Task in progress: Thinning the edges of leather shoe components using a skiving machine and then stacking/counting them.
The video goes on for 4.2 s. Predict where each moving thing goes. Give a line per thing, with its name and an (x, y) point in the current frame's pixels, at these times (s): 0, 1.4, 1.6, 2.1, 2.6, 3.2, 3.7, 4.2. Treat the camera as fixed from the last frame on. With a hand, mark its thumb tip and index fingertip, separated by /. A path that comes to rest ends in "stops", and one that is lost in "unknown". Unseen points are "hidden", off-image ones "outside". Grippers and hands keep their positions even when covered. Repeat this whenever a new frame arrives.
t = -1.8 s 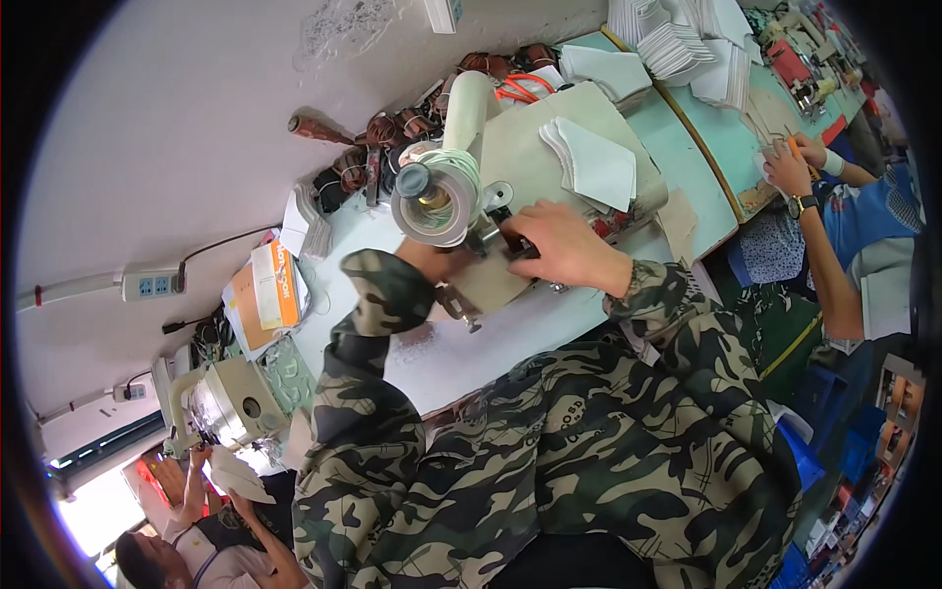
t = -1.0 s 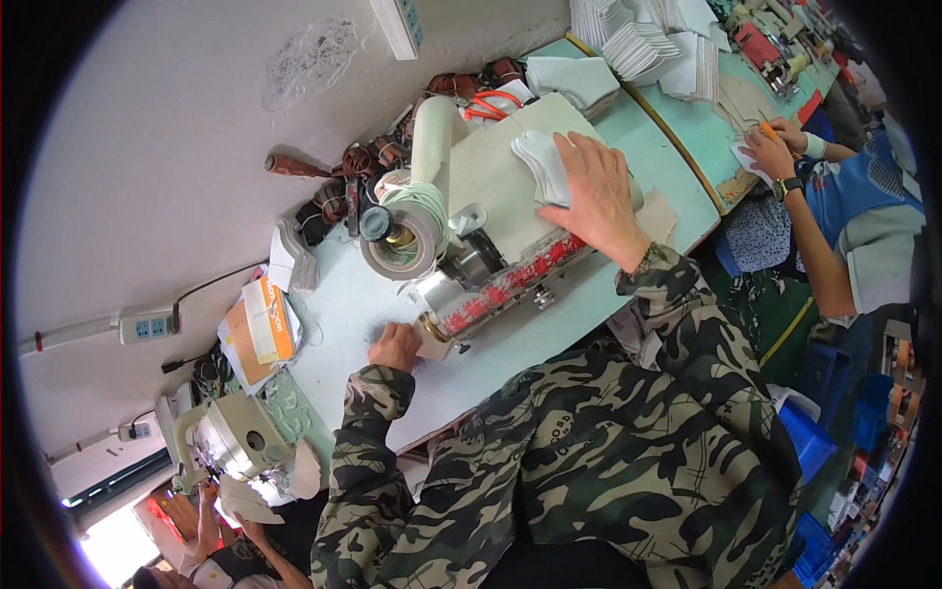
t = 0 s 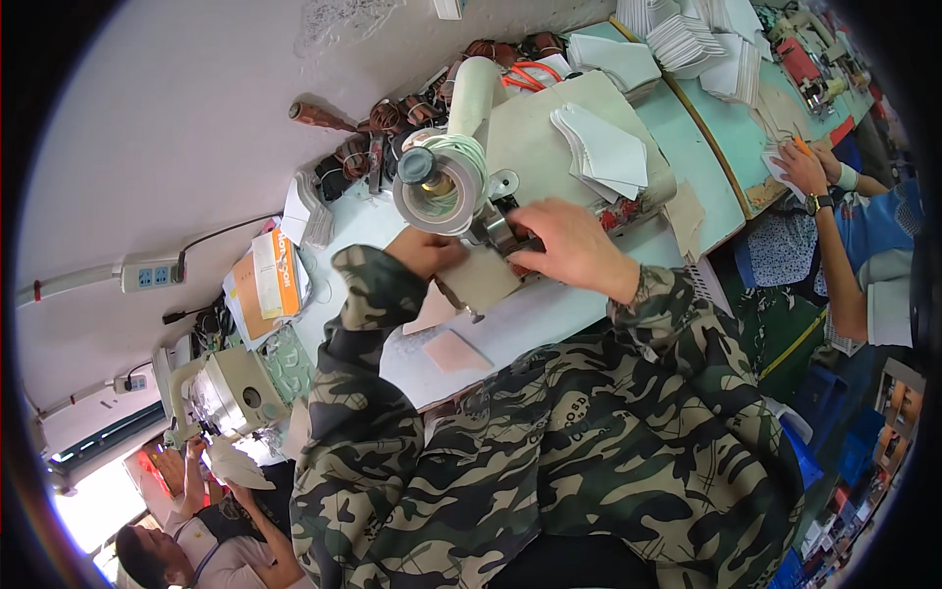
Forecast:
beige and white leather piece: (480, 277) (616, 143) (616, 143) hidden hidden hidden hidden hidden
beige and white leather piece: (455, 352) (479, 298) (477, 285) (599, 153) (587, 143) (603, 146) (603, 146) hidden
beige and white leather piece: (431, 309) (431, 309) (431, 309) (431, 309) (442, 317) (437, 329) (491, 274) (611, 139)
left hand: (464, 248)/(462, 259) (454, 290)/(460, 305) (459, 265)/(456, 278) (419, 263)/(403, 263) (429, 320)/(422, 311) (428, 337)/(417, 333) (468, 254)/(465, 254) (414, 322)/(405, 307)
right hand: (521, 250)/(520, 224) (509, 293)/(508, 299) (526, 271)/(531, 263) (596, 200)/(599, 148) (584, 184)/(608, 116) (505, 325)/(495, 287) (520, 251)/(520, 225) (585, 207)/(588, 176)

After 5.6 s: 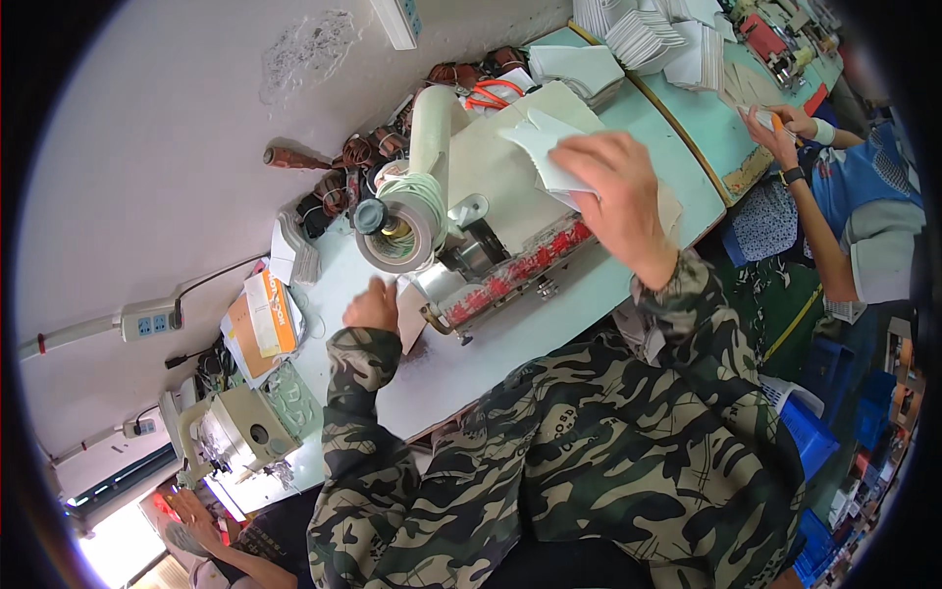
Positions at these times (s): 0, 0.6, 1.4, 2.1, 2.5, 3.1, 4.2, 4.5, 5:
beige and white leather piece: (556, 156) (595, 146) (595, 146) hidden hidden hidden hidden hidden hidden
beige and white leather piece: (412, 321) (429, 338) (515, 238) (591, 147) (591, 147) (591, 147) hidden hidden hidden
beige and white leather piece: hidden (414, 278) (414, 278) (421, 346) (465, 328) (489, 284) hidden hidden hidden
stack of white leather pieces: (559, 163) (559, 163) (559, 163) (559, 163) (559, 163) (559, 163) (601, 138) (634, 138) (590, 142)
beige leather scrap: (670, 212) (670, 212) (670, 212) (670, 212) (670, 212) (670, 212) (670, 212) (670, 212) (639, 220)
left hand: (393, 288)/(381, 291) (414, 341)/(410, 339) (408, 243)/(410, 255) (412, 353)/(414, 355) (453, 318)/(456, 337) (469, 267)/(456, 277) (600, 162)/(567, 122) (620, 161)/(570, 126) (588, 170)/(544, 133)
right hand: (569, 181)/(566, 154) (498, 332)/(490, 305) (553, 245)/(548, 225) (506, 333)/(500, 308) (498, 310)/(493, 297) (508, 251)/(507, 231) (603, 137)/(607, 140) (645, 137)/(640, 126) (638, 212)/(649, 201)

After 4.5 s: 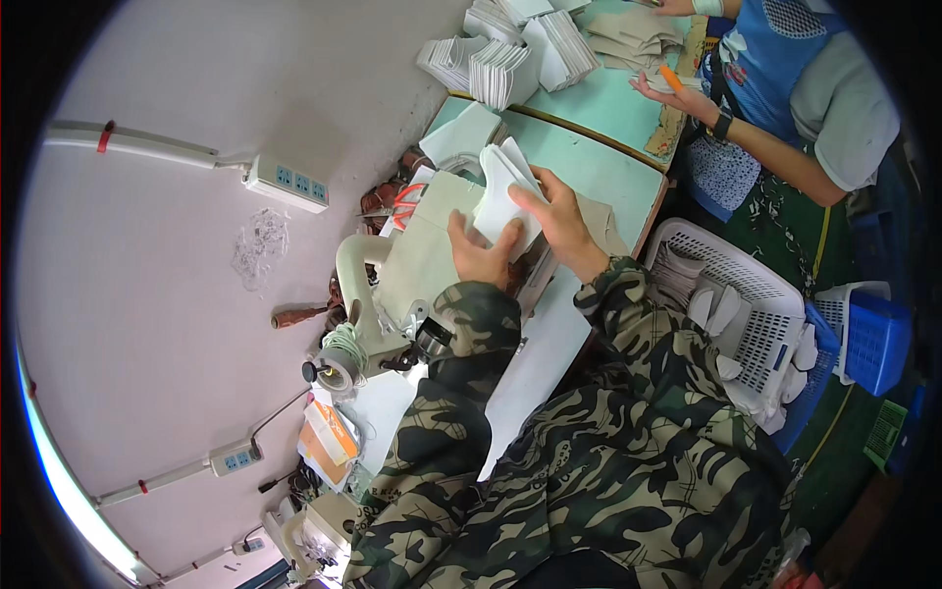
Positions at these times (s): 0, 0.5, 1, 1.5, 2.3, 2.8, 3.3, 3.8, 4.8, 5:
stack of white leather pieces: (505, 196) (463, 230) (461, 282) (429, 300) (399, 489) (415, 473) (450, 534) (433, 533) (472, 516) (496, 524)
beige leather scrap: (601, 222) (583, 238) (421, 246) hidden hidden hidden hidden hidden hidden hidden
thin rubber band: hidden hidden hidden hidden hidden hidden (442, 492) (487, 508) (470, 487) (499, 496)
left hand: (510, 219)/(462, 209) (480, 250)/(438, 234) (463, 311)/(434, 269) (449, 291)/(406, 281) (391, 420)/(379, 415) (407, 452)/(407, 454) (438, 496)/(435, 488) (504, 498)/(498, 494) (507, 514)/(485, 493) (517, 504)/(495, 493)
right hand: (513, 189)/(516, 172) (578, 232)/(589, 211) (441, 247)/(419, 205) (477, 300)/(419, 242) (463, 489)/(410, 441) (460, 456)/(410, 437) (453, 507)/(464, 488) (446, 510)/(435, 493) (465, 490)/(456, 478) (494, 500)/(477, 485)

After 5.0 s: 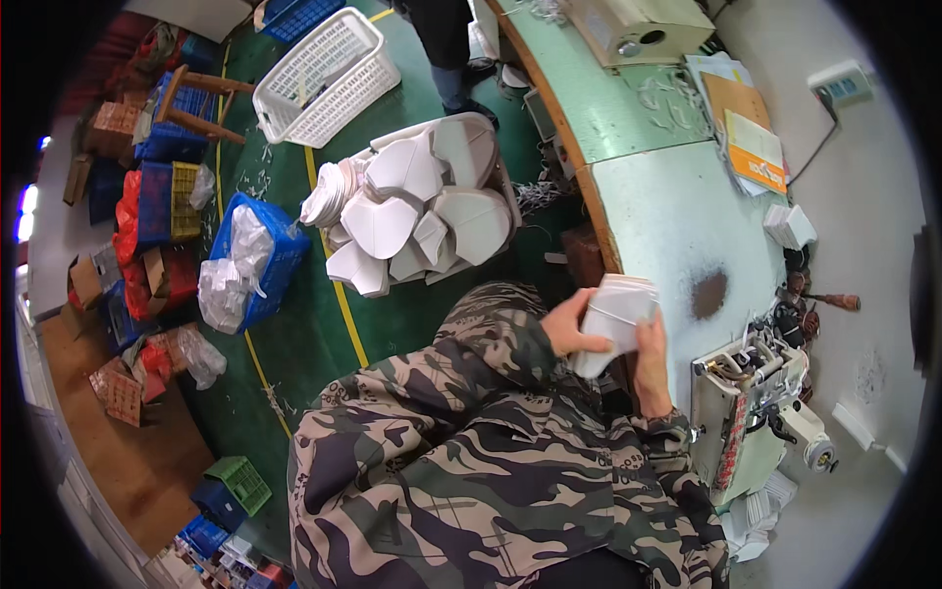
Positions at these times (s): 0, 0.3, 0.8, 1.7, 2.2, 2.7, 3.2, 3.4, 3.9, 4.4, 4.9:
stack of white leather pieces: (615, 321) (459, 225) (442, 176) hidden hidden hidden hidden hidden hidden hidden hidden
stack of white leather pieces: (789, 225) (789, 225) (789, 225) (789, 225) (789, 225) (792, 228) (687, 323) (673, 335) (690, 317) (695, 324) (686, 305)
left hand: (608, 348)/(606, 291) (453, 227)/(445, 229) (455, 184)/(434, 182) (545, 257)/(551, 263) (670, 412)/(671, 408) (773, 237)/(802, 213) (705, 322)/(690, 346) (710, 308)/(700, 306) (690, 298)/(696, 291) (711, 203)/(709, 193) (697, 285)/(691, 280)
right hand: (628, 321)/(640, 295) (556, 333)/(563, 319) (546, 358)/(554, 353) (610, 299)/(609, 288) (734, 353)/(732, 345) (683, 365)/(686, 361) (694, 348)/(742, 328) (681, 347)/(693, 343) (667, 319)/(718, 343) (668, 327)/(715, 357) (665, 319)/(720, 331)

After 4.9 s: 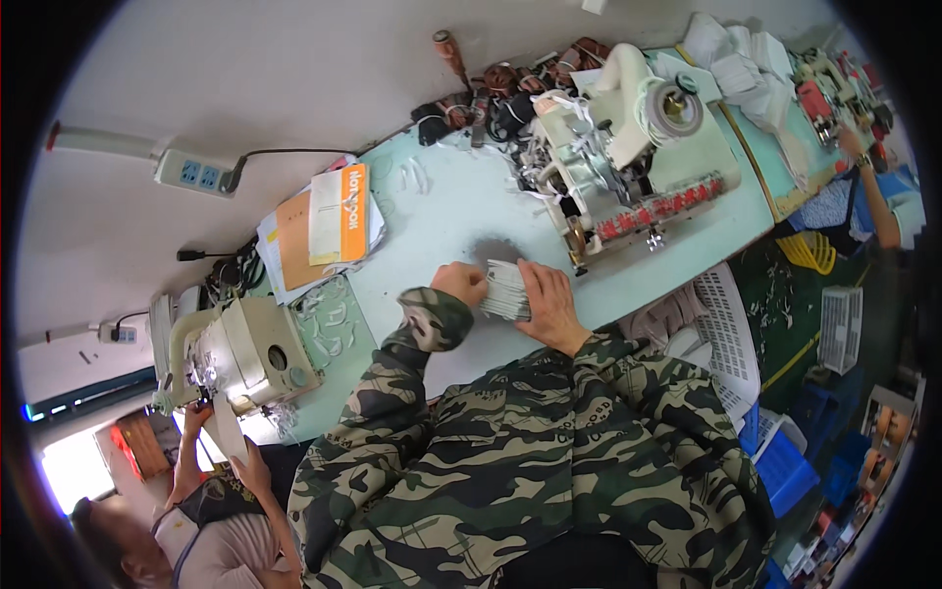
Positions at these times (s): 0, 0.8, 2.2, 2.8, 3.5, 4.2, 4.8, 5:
stack of white leather pieces: (506, 292) (463, 280) (486, 274) (440, 248) (444, 246) (474, 261) (503, 235) (526, 246)
left hand: (484, 281)/(482, 282) (463, 283)/(444, 278) (471, 264)/(466, 253) (427, 229)/(426, 228) (427, 215)/(441, 206) (426, 210)/(463, 210) (429, 236)/(436, 212) (537, 277)/(529, 247)
right hand: (523, 318)/(523, 262) (472, 316)/(486, 249) (495, 301)/(500, 250) (434, 331)/(468, 251) (511, 193)/(472, 206) (508, 180)/(453, 218) (489, 268)/(478, 229) (492, 334)/(474, 288)

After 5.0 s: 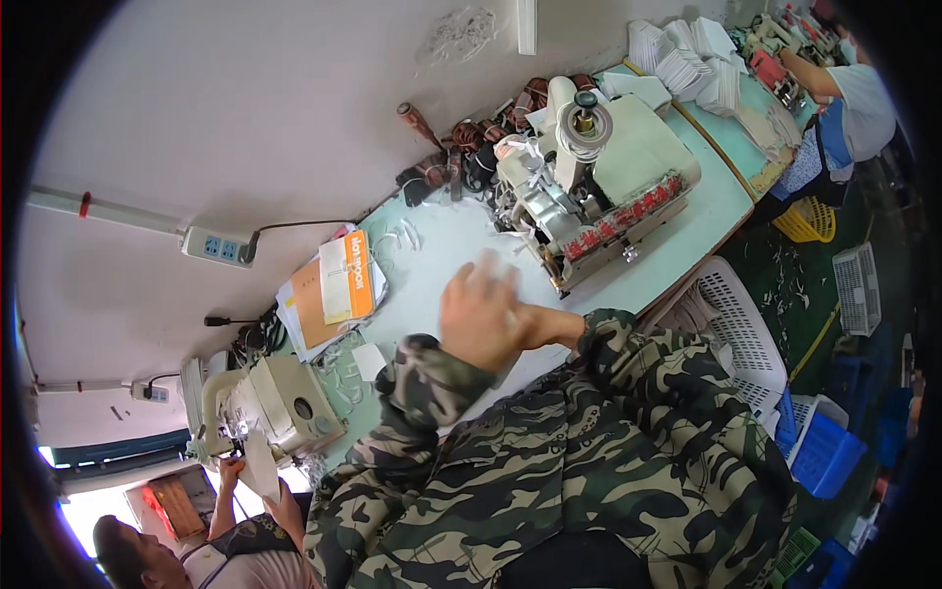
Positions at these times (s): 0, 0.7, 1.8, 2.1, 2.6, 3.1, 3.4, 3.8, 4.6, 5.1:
stack of white leather pieces: (500, 280) (493, 399) (431, 288) (432, 286) (426, 297) (420, 302) (373, 328) (422, 317) (393, 337) (412, 318)
beige leather piece: hidden hidden hidden hidden hidden (442, 302) (451, 279) (491, 265) stops
beige leather piece: hidden hidden hidden hidden hidden hidden (379, 317) (438, 301) (429, 294) hidden
left hand: (512, 305)/(503, 280) (510, 344)/(512, 329) (437, 284)/(446, 258) (445, 288)/(437, 258) (437, 302)/(427, 269) (438, 310)/(414, 281) (374, 332)/(380, 314) (432, 323)/(432, 300) (396, 339)/(397, 321) (420, 324)/(418, 305)
right hand: (484, 363)/(464, 325) (500, 421)/(471, 393) (458, 321)/(450, 272) (459, 320)/(449, 269) (452, 307)/(442, 280) (453, 311)/(444, 294) (473, 295)/(467, 291) (444, 308)/(448, 290) (422, 337)/(421, 315) (439, 326)/(437, 306)

